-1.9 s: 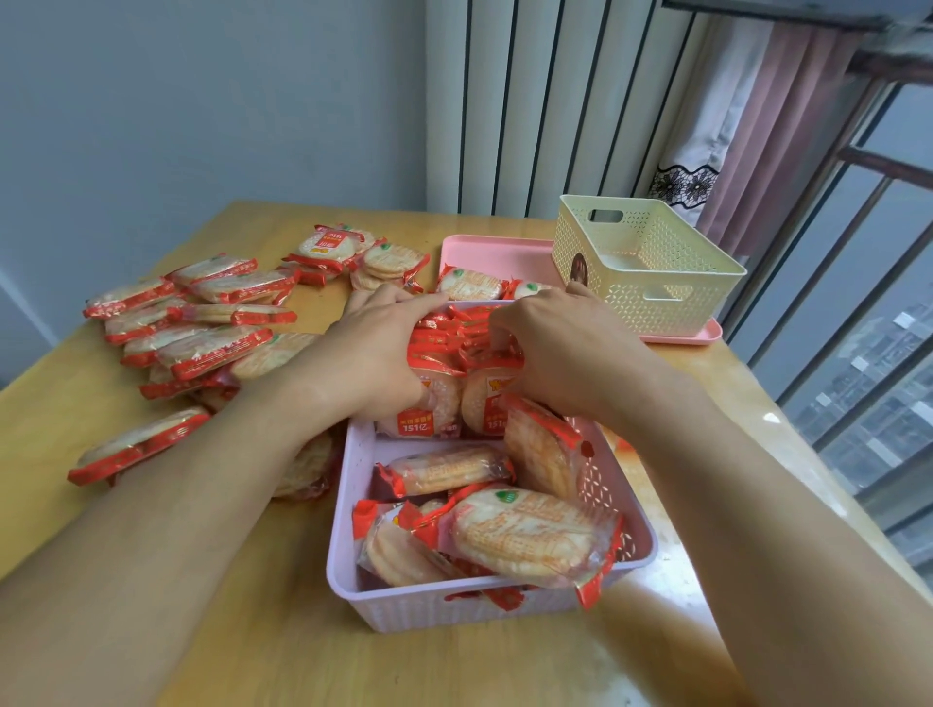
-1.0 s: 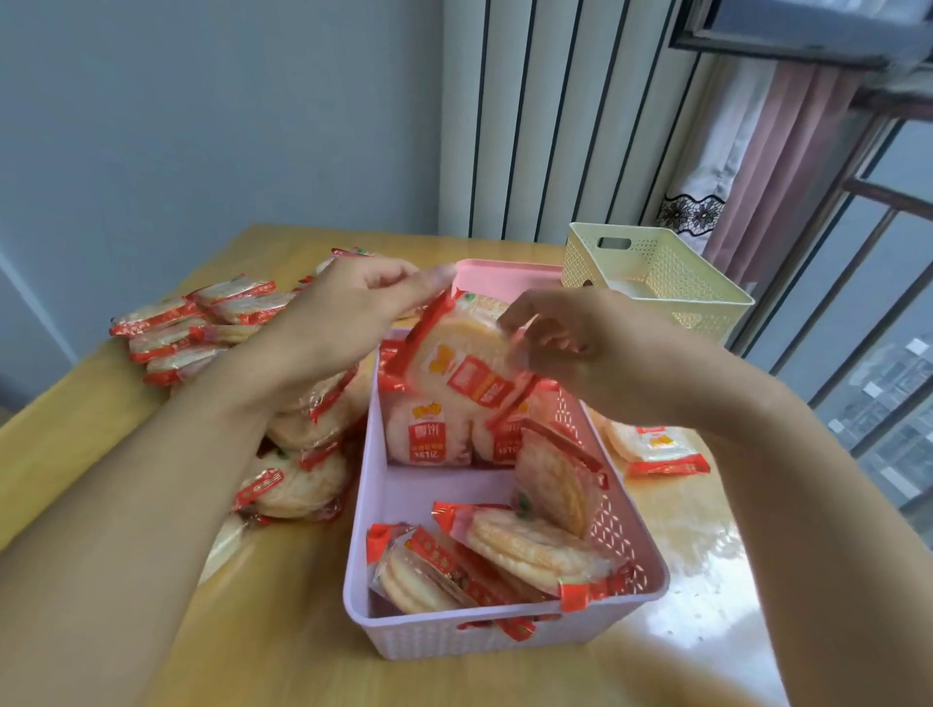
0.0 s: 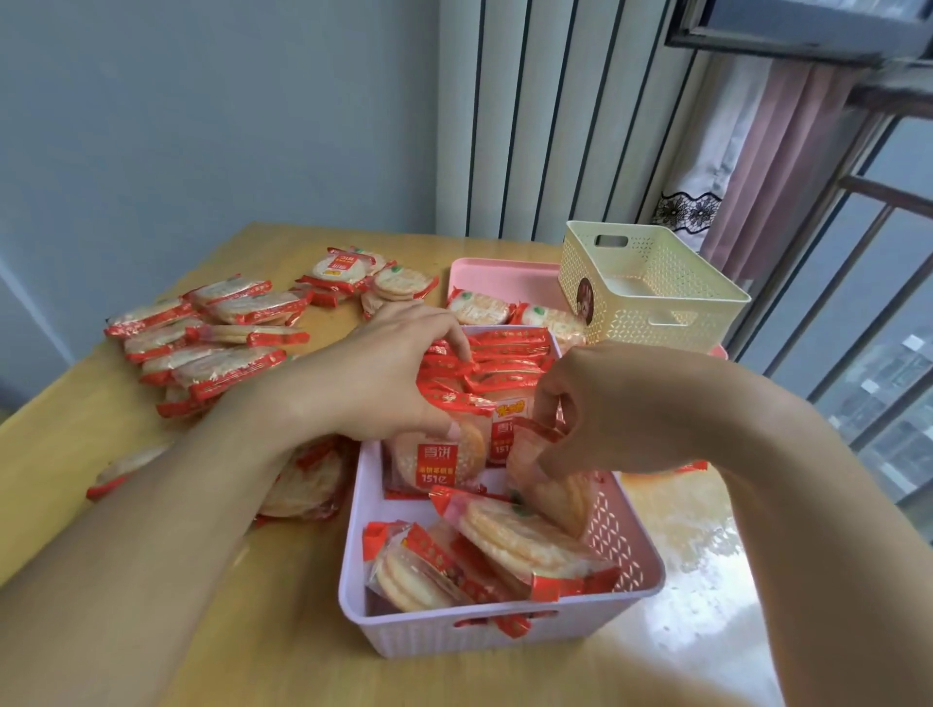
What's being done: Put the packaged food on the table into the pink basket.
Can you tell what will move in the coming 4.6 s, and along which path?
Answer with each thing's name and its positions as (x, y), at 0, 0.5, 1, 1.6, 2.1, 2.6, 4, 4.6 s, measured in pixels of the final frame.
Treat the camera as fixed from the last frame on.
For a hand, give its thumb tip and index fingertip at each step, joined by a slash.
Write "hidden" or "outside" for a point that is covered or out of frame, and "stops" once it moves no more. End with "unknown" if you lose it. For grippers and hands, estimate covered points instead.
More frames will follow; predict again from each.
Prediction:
red-edged rice cracker packet: (551, 478) (512, 282) (499, 321) (515, 374) (507, 443) hidden hidden hidden
red-edged rice cracker packet: (522, 542) (522, 542) (522, 542) (522, 542) (522, 542) (485, 480) (432, 459) (435, 475)
red-edged rice cracker packet: hidden (563, 486) (563, 486) (563, 486) (563, 486) (563, 486) (545, 479) (518, 384)
left hand: (458, 435)/(474, 357) (437, 276)/(455, 294) (462, 332)/(457, 291) (440, 457)/(461, 311) (411, 465)/(466, 316) (441, 442)/(466, 322) (430, 442)/(452, 402) (453, 455)/(469, 415)
right hand: (527, 471)/(555, 442) (521, 297)/(539, 273) (512, 315)/(523, 255) (530, 372)/(529, 334) (523, 410)/(505, 390) (513, 455)/(487, 441) (543, 450)/(574, 432) (545, 396)/(560, 366)

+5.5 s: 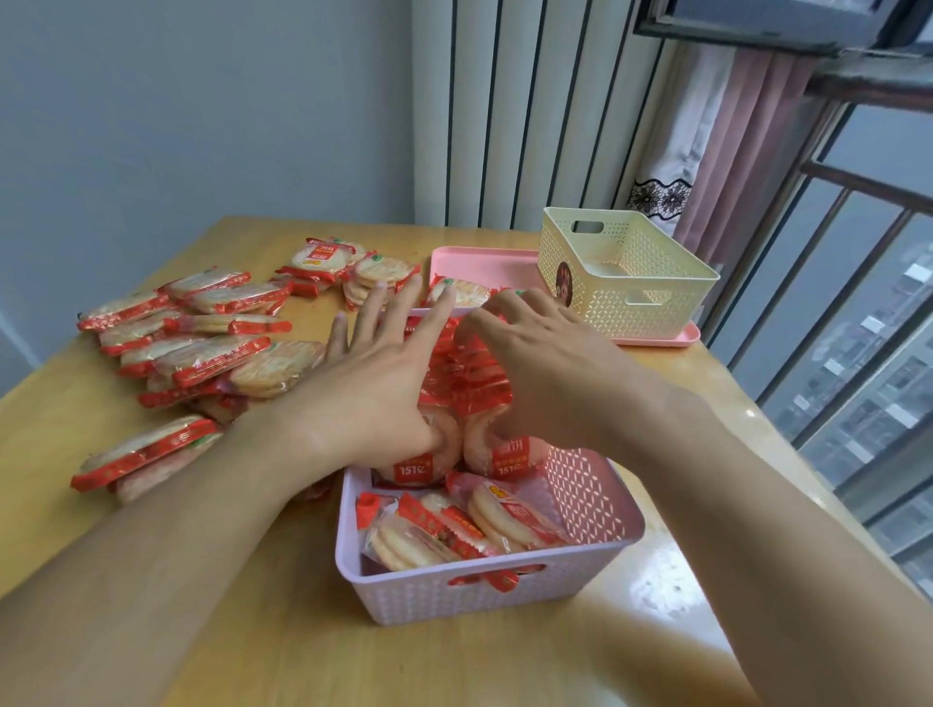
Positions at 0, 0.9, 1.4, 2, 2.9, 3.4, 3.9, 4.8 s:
red-edged rice cracker packet: (503, 442) (496, 417) (506, 436) stops
red-edged rice cracker packet: (507, 515) (507, 515) (507, 485) (492, 460) (427, 433) (423, 426) (424, 454) (424, 454)
red-edged rice cracker packet: (455, 528) (455, 528) (455, 528) (455, 528) (455, 528) (424, 485) (497, 282) (520, 357)
left hand: (442, 430)/(450, 277) (438, 442)/(448, 306) (391, 412)/(442, 305) (395, 410)/(434, 306) (429, 412)/(445, 309) (432, 406)/(471, 376) (440, 326)/(463, 329) (469, 454)/(471, 302)
right hand: (492, 427)/(462, 330) (494, 426)/(479, 344) (524, 463)/(444, 478) (515, 438)/(462, 394) (459, 406)/(460, 394) (427, 478)/(445, 487) (548, 264)/(525, 255) (524, 334)/(525, 284)

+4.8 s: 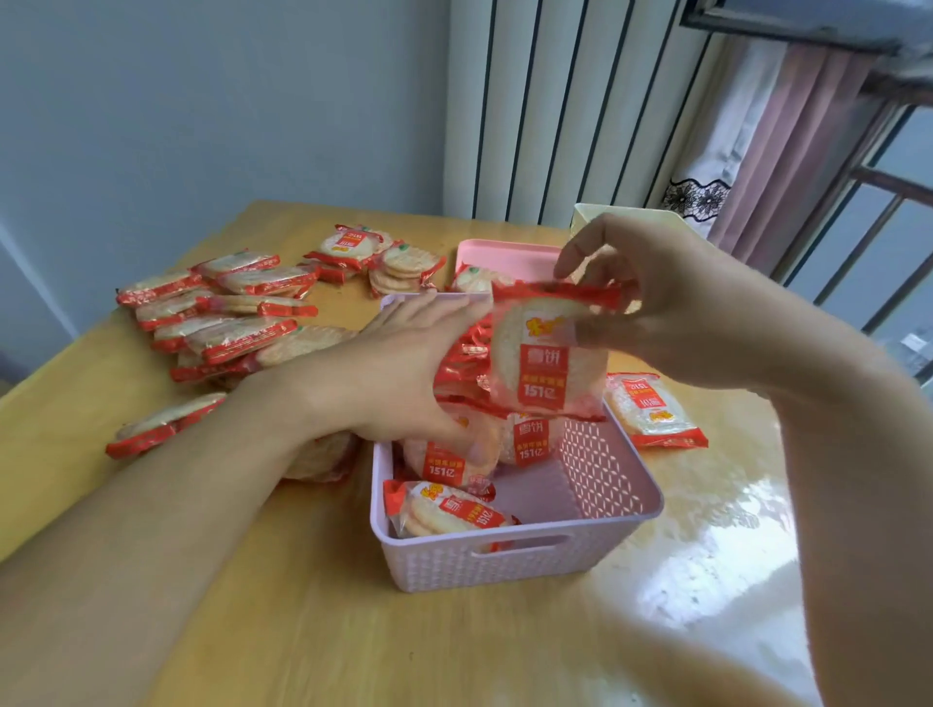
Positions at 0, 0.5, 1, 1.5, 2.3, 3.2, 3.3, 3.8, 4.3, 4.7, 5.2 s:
red-edged rice cracker packet: (548, 354) (529, 420) (524, 450) (524, 450) (524, 450) (528, 450) (531, 451) stops
red-edged rice cracker packet: (445, 512) (445, 512) (445, 512) (476, 471) (479, 300) (446, 465) (447, 466) (448, 466) (444, 463) (446, 474) (446, 474)
left hand: (489, 449)/(498, 297) (453, 446)/(491, 305) (432, 442)/(490, 319) (443, 421)/(495, 324) (453, 277)/(480, 239) (443, 456)/(478, 311) (448, 455)/(475, 314) (423, 476)/(481, 319) (431, 464)/(482, 315) (499, 403)/(451, 288) (188, 282)/(151, 267)
right hand: (552, 332)/(556, 280) (546, 408)/(523, 361) (471, 464)/(464, 416) (472, 454)/(451, 427) (513, 300)/(509, 266) (509, 441)/(518, 382) (519, 426)/(535, 383) (544, 400)/(511, 387) (531, 417)/(517, 383) (513, 363)/(501, 341) (281, 404)/(208, 273)

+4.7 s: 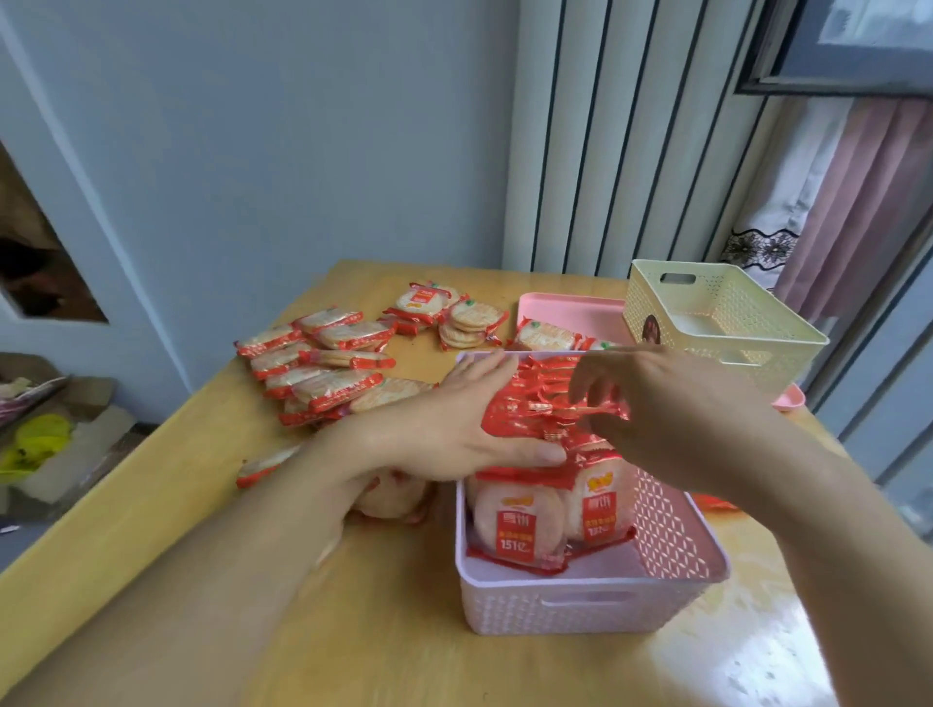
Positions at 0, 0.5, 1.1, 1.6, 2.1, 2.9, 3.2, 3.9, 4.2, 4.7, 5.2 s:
bunch of rice cracker packets: (313, 367) (313, 367) (310, 371) (318, 363) (360, 258) (514, 348) (525, 349) (532, 377) (514, 366) (494, 369) (491, 369)
red-edged rice cracker packet: hidden hidden hidden hidden hidden (567, 349) (584, 353) (603, 350) (577, 341) (591, 321) (600, 380)
red-edged rice cracker packet: hidden hidden hidden hidden hidden hidden hidden (508, 332) (489, 323) stops
red-edged rice cracker packet: hidden hidden hidden hidden hidden hidden hidden (518, 371) (503, 358) (491, 358) (491, 358)
red-edged rice cracker packet: hidden hidden hidden hidden hidden hidden hidden (555, 411) (533, 391) (491, 417) (491, 417)
left hand: (566, 459)/(518, 348) (296, 339)/(264, 323) (280, 405)/(287, 339) (291, 392)/(304, 369) (342, 287)/(346, 274) (474, 356)/(497, 358) (537, 392)/(502, 340) (534, 453)/(505, 356) (527, 433)/(496, 350) (424, 331)/(453, 330) (443, 290)/(484, 324)
right hand: (576, 420)/(566, 400) (371, 447)/(315, 334) (333, 425)/(312, 368) (336, 393)/(333, 349) (408, 250)/(369, 211) (517, 419)/(539, 277) (530, 402)/(538, 318) (613, 332)/(589, 348) (586, 326)/(567, 342) (597, 300)/(584, 315) (614, 386)/(595, 323)

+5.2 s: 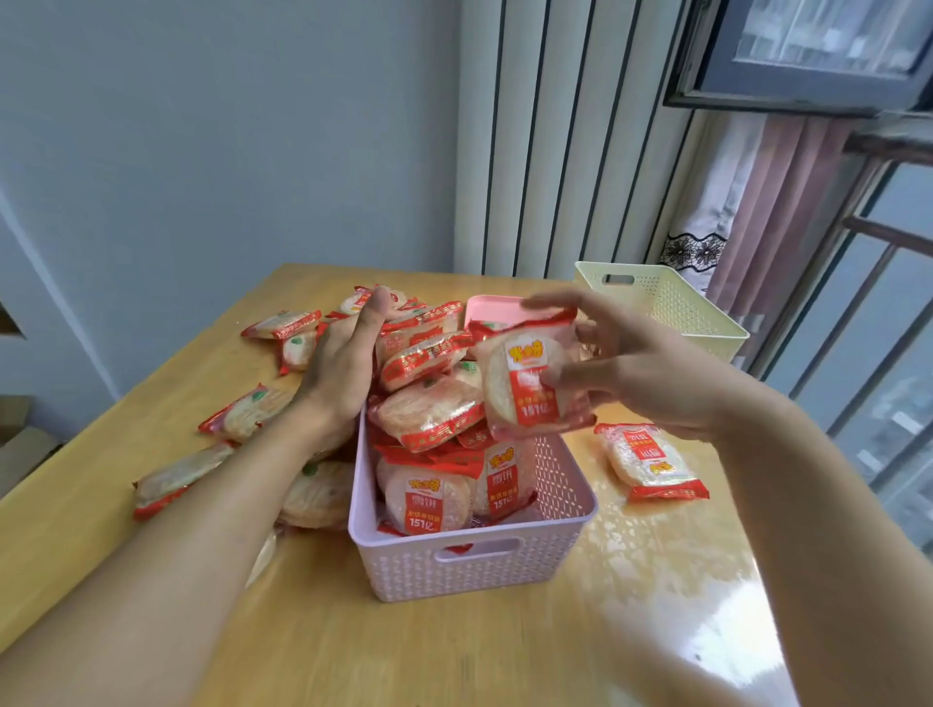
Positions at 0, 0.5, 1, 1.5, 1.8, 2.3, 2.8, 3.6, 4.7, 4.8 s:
red-edged rice cracker packet: (531, 379) (500, 461) (506, 501) stops
red-edged rice cracker packet: (420, 327) (420, 327) (420, 327) (407, 328) (407, 328) (396, 282) (410, 255) (434, 267) (420, 510) (405, 518)
red-edged rice cracker packet: (427, 357) (427, 357) (427, 357) (420, 361) (415, 362) (467, 284) (492, 290) (518, 271) (522, 433) (517, 438)
left hand: (377, 292)/(420, 326) (381, 290)/(422, 328) (391, 288)/(425, 328) (377, 345)/(408, 316) (400, 348)/(404, 309) (380, 295)/(376, 289) (371, 251)/(382, 263) (453, 308)/(446, 246) (430, 505)/(445, 460) (439, 498)/(446, 446)
right hand: (547, 385)/(527, 323) (513, 453)/(519, 424) (502, 396)/(498, 382) (436, 380)/(419, 343) (432, 374)/(418, 353) (518, 269)/(509, 281) (515, 294)/(512, 277) (523, 295)/(507, 288) (531, 428)/(529, 390) (522, 436)/(526, 395)

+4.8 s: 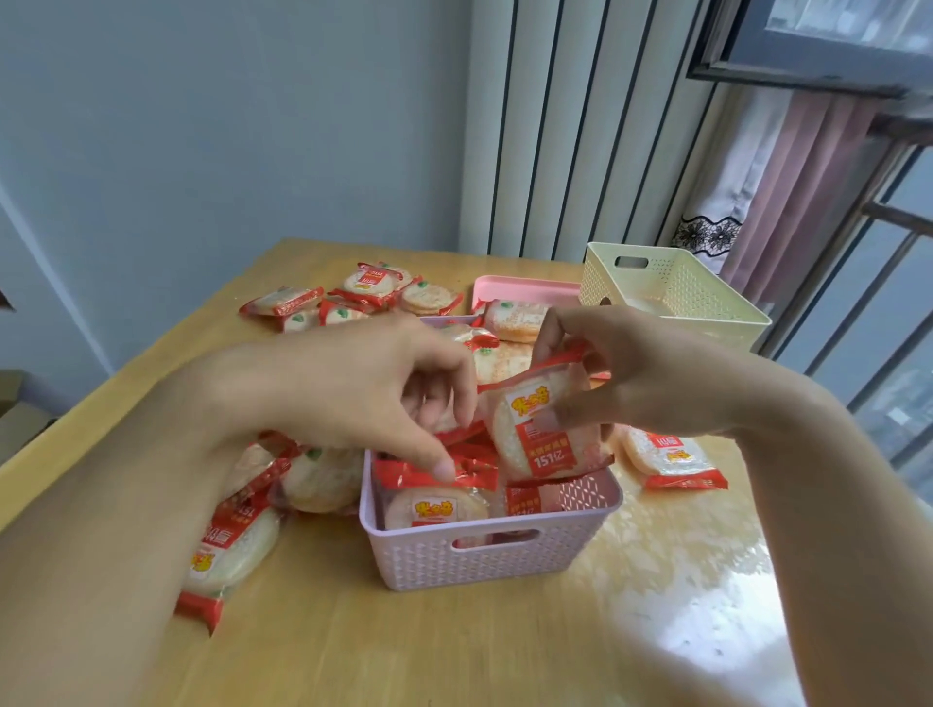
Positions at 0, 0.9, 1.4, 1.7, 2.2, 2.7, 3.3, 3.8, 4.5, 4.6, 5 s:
red-edged rice cracker packet: (544, 423) (529, 485) (529, 485) (529, 485) (529, 485) (529, 485) (529, 485) hidden hidden hidden hidden
red-edged rice cracker packet: (459, 337) (440, 269) (523, 291) (455, 441) (417, 496) (423, 492) (456, 499) stops
red-edged rice cracker packet: (420, 400) (420, 400) (420, 400) (412, 379) (437, 364) (433, 279) (551, 268) (531, 478) (523, 493) (520, 491) (519, 501)
left hand: (456, 485)/(464, 430) (407, 236)/(424, 257) (463, 312)/(485, 319) (440, 438)/(488, 380) (437, 407)/(478, 345) (408, 258)/(459, 274) (485, 435)/(515, 326) (463, 514)/(466, 342) (452, 513)/(454, 354) (441, 505)/(455, 351) (432, 498)/(450, 346)
right hand: (544, 421)/(548, 377) (505, 356)/(510, 341) (547, 307)/(551, 280) (469, 435)/(464, 366) (431, 499)/(393, 470) (441, 493)/(419, 470) (554, 311)/(587, 261) (538, 482)/(512, 446) (532, 458)/(509, 410) (526, 452)/(508, 417) (509, 487)/(518, 440)

